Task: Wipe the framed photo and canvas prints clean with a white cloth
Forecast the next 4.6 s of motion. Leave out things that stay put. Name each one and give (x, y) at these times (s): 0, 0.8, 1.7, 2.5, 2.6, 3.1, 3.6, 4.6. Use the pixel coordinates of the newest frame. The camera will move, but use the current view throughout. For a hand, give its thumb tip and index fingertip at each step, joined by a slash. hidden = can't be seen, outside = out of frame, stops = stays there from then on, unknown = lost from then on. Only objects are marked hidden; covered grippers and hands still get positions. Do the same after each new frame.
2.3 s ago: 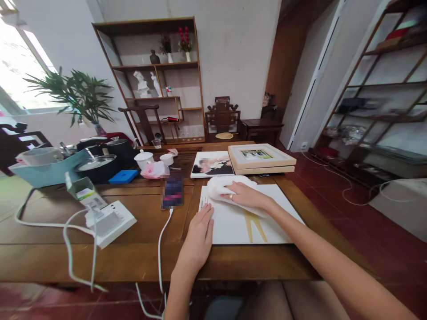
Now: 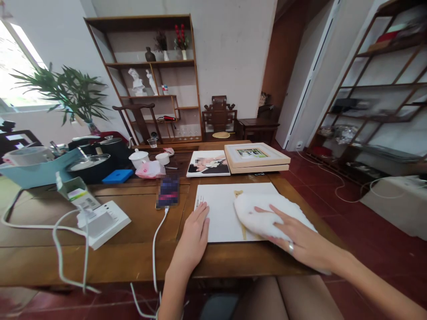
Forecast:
fluffy white cloth: (272, 218) (252, 229) (247, 222) (229, 203) (231, 220) (239, 194) (229, 185) (290, 227)
left hand: (209, 219)/(212, 208) (209, 220)/(213, 208) (209, 220)/(212, 208) (206, 214)/(205, 198) (205, 214)/(203, 197) (210, 218)/(212, 209) stops
right hand: (269, 240)/(262, 234) (249, 267)/(244, 265) (240, 249)/(232, 249) (217, 224)/(213, 221) (224, 252)/(216, 249) (230, 202)/(227, 196) (219, 186)/(219, 188) (294, 246)/(281, 231)

